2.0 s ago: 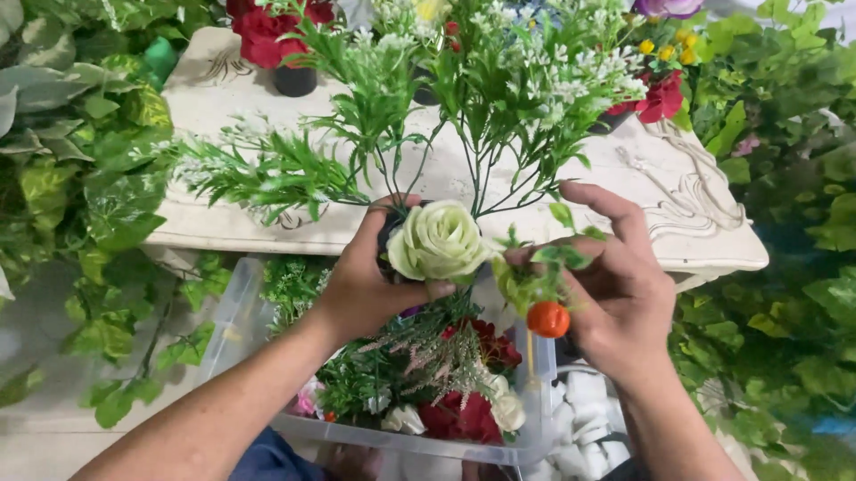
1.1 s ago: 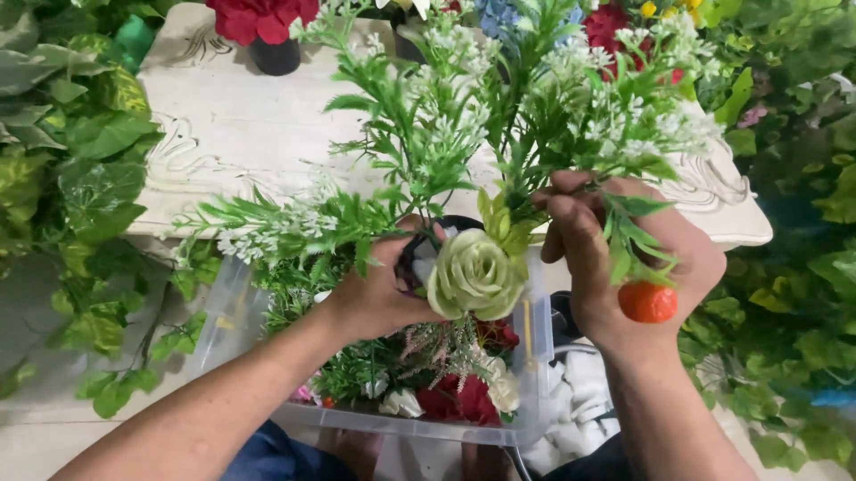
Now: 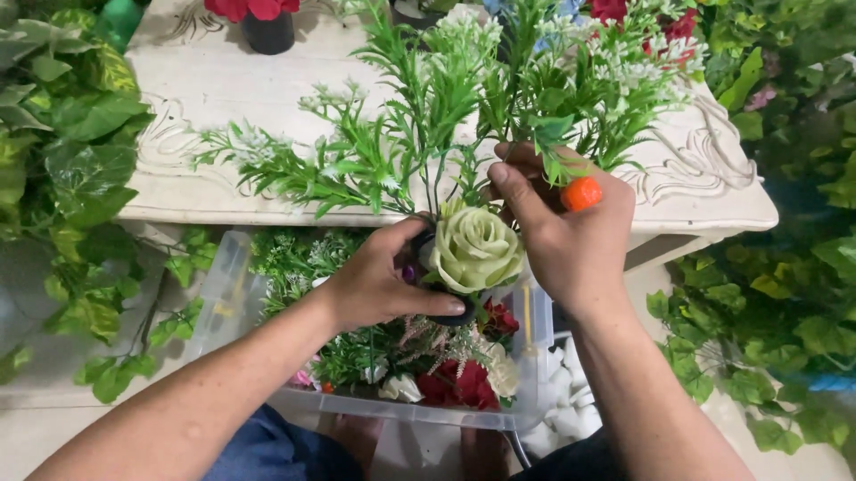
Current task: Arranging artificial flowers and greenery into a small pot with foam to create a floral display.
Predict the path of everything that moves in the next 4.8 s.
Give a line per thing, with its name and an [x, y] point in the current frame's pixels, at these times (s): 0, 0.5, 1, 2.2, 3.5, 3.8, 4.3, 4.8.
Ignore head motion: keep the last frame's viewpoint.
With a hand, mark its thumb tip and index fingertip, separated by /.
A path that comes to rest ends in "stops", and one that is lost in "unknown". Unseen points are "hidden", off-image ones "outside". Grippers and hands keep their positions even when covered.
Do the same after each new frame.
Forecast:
small black pot with pale green rose and greenery: [455, 254] [454, 256] [451, 253] [450, 251] [448, 237] stops
leafy sprig with orange fruit: [556, 163] [536, 179] [528, 184] [517, 190] [505, 170] [513, 169] [522, 169] [512, 164]
left hand: [457, 309]/[464, 242] [455, 310]/[463, 241] [454, 302]/[460, 238] [458, 299]/[457, 241] [457, 287]/[455, 225] [458, 293]/[458, 228] [455, 292]/[450, 223] [451, 291]/[454, 221]
right hand: [498, 168]/[500, 156] [492, 182]/[490, 182] [524, 204]/[498, 193] [499, 210]/[491, 210] [490, 209]/[498, 153] [511, 186]/[489, 159] [516, 188]/[504, 141] [589, 190]/[571, 168]

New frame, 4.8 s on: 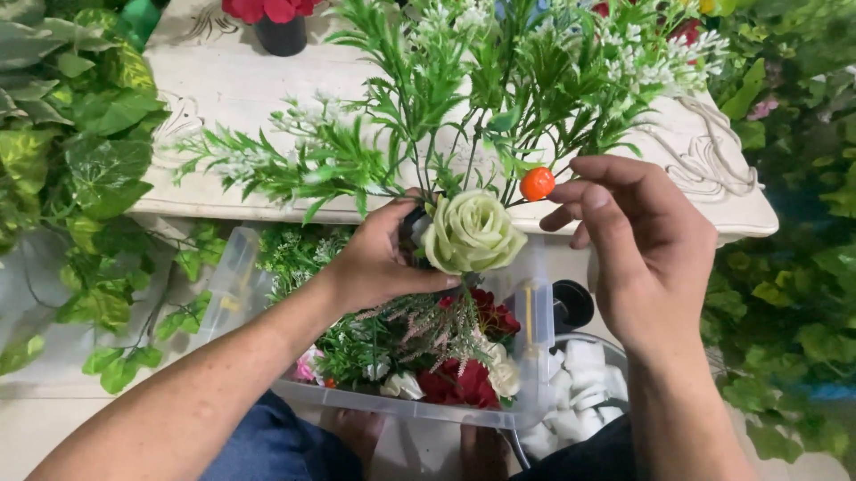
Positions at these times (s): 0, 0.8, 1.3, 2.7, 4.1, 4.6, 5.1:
small black pot with pale green rose and greenery: [451, 235] [462, 257] [456, 249] [453, 249] [455, 244] [455, 243] [463, 258]
leafy sprig with orange fruit: [518, 164] [547, 211] [576, 217] [547, 231] [524, 185] [537, 194] [549, 200]
left hand: [456, 286]/[460, 219] [467, 311]/[476, 241] [462, 302]/[469, 239] [464, 303]/[470, 239] [464, 298]/[472, 233] [464, 295]/[472, 234] [467, 314]/[473, 246]
right hand: [592, 188]/[575, 168] [493, 207]/[503, 224] [514, 195]/[509, 206] [530, 247]/[505, 220] [535, 197]/[515, 165] [526, 209]/[523, 157] [509, 193]/[504, 192]

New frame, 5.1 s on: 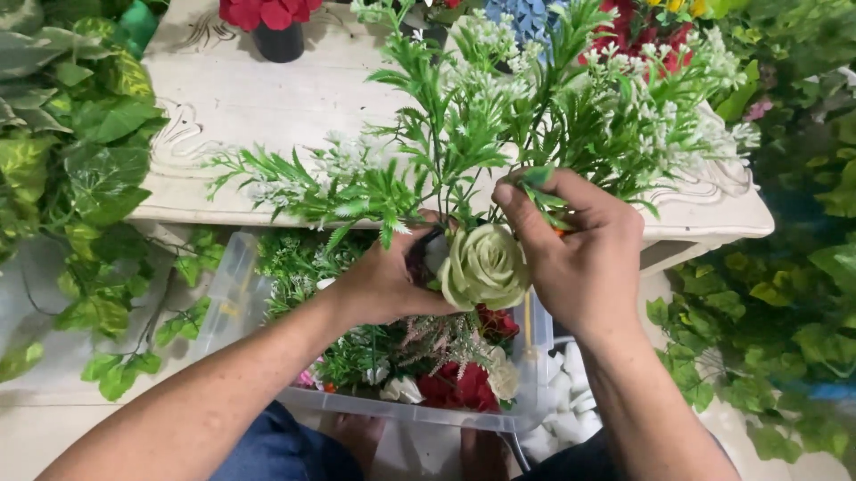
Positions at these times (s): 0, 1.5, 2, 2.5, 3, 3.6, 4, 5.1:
small black pot with pale green rose and greenery: [460, 261] [423, 203] [434, 172] [479, 164] [496, 195] [493, 194] [478, 194] [483, 204]
leafy sprig with orange fruit: [544, 202] [485, 152] [490, 120] [561, 84] [595, 87] [586, 87] [567, 87] [582, 130]
left hand: [464, 316]/[471, 248] [429, 245]/[404, 162] [433, 215]/[404, 147] [477, 199]/[446, 126] [503, 252]/[456, 166] [504, 236]/[460, 165] [489, 236]/[453, 172] [488, 252]/[454, 172]
right hand: [504, 195]/[499, 195] [486, 213]/[488, 179] [463, 195]/[478, 150] [507, 181]/[514, 125] [542, 237]/[560, 149] [550, 217]/[555, 210] [521, 236]/[552, 201] [540, 247]/[576, 182]

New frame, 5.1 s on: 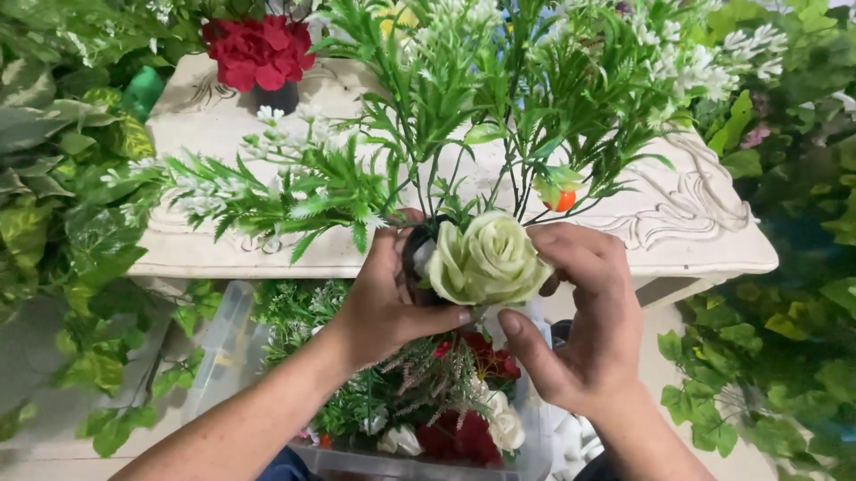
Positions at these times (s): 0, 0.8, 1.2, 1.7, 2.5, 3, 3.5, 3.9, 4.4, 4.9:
small black pot with pale green rose and greenery: [463, 262] [447, 257] [445, 263] [470, 277] [461, 266] [456, 268] [464, 277] stops
leafy sprig with orange fruit: [556, 188] [537, 169] [527, 182] [559, 206] [537, 182] [542, 195] [553, 209] stops
left hand: [467, 314]/[435, 228] [451, 305]/[424, 223] [441, 310]/[429, 224] [478, 342]/[446, 241] [470, 329]/[428, 237] [466, 329]/[428, 231] [473, 334]/[436, 235] [476, 341]/[442, 248] [475, 333]/[437, 250] [476, 333]/[438, 247]
right hand: [515, 312]/[547, 247] [528, 285]/[541, 248] [512, 279]/[530, 276] [521, 240]/[521, 246] [512, 243]/[510, 226] [519, 245]/[521, 235] [500, 270]/[494, 236] [504, 258]/[497, 231] [492, 248]/[483, 231] [489, 247]/[486, 232]

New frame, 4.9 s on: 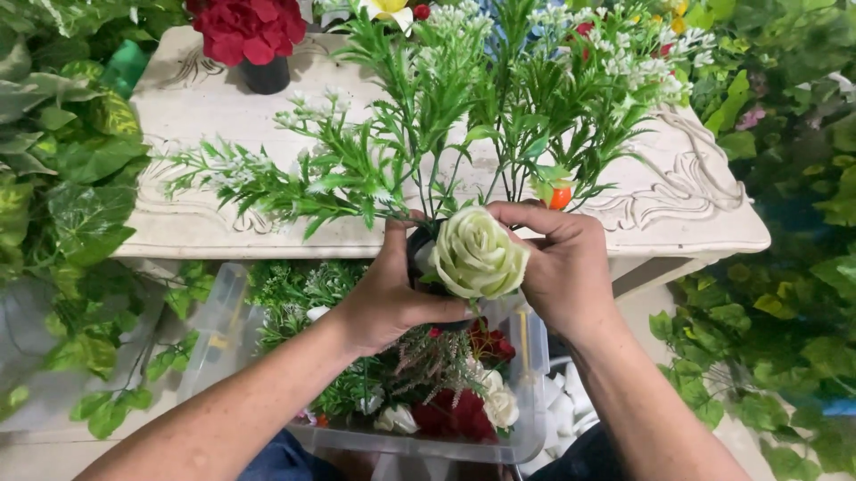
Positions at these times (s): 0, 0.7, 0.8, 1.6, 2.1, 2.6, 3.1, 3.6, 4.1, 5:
small black pot with pale green rose and greenery: [461, 259] [449, 247] [444, 248] [460, 250] [445, 244] [445, 249] [446, 263] [447, 269] [444, 270] [446, 237]
leafy sprig with orange fruit: [552, 186] [538, 160] [528, 154] [475, 196] [395, 180] [360, 170] [370, 166] [380, 153] [377, 156] [428, 184]
left hand: [472, 310]/[433, 225] [461, 308]/[422, 217] [449, 298]/[418, 209] [444, 281]/[458, 216] [414, 265]/[447, 239] [398, 247]/[460, 243] [399, 252]/[404, 296] [388, 235]/[462, 261] [383, 237]/[446, 259] [464, 288]/[446, 196]
right hand: [485, 224]/[482, 209] [513, 218]/[501, 214] [547, 221]/[526, 235] [449, 300]/[508, 230] [429, 305]/[479, 241] [498, 251]/[506, 224] [476, 281]/[460, 238] [509, 252]/[515, 227] [503, 257]/[499, 231] [464, 273]/[479, 211]

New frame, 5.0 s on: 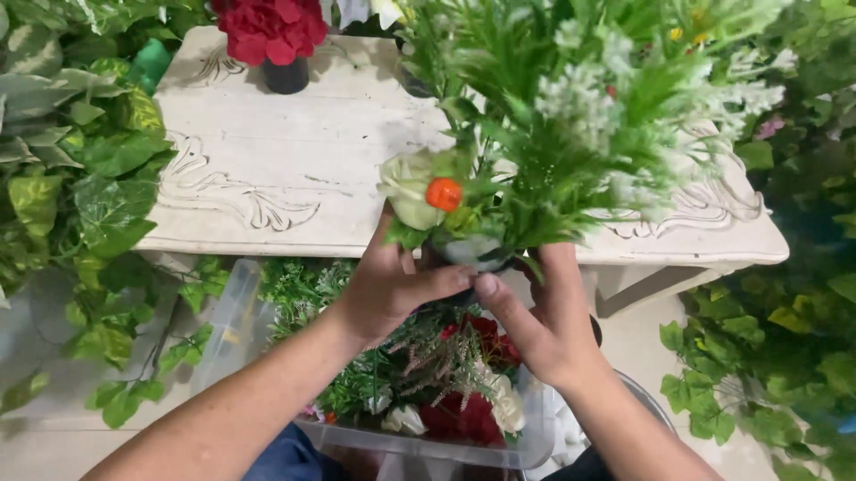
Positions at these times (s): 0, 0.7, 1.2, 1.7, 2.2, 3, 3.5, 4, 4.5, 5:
small black pot with pale green rose and greenery: [465, 240] [469, 232] [469, 234] [472, 242] [467, 244] [468, 241] [467, 225] [397, 202] [278, 191] [210, 166]
leafy sprig with orange fruit: [449, 187] [562, 201] [569, 172] [571, 177] [568, 180] [557, 171] [543, 170] [454, 140] [320, 123] [241, 89]
left hand: [483, 292]/[466, 200] [490, 293]/[474, 195] [485, 287]/[427, 205] [493, 298]/[451, 218] [493, 301]/[453, 205] [494, 288]/[450, 202] [479, 269]/[442, 183] [415, 238]/[362, 164] [304, 219]/[238, 166] [246, 195]/[170, 170]
right hand: [483, 277]/[498, 215] [511, 246]/[497, 212] [520, 242]/[487, 231] [526, 245]/[502, 234] [502, 294]/[519, 224] [495, 287]/[504, 236] [489, 260]/[511, 193] [417, 229]/[448, 172] [302, 209]/[325, 163] [223, 179]/[250, 139]

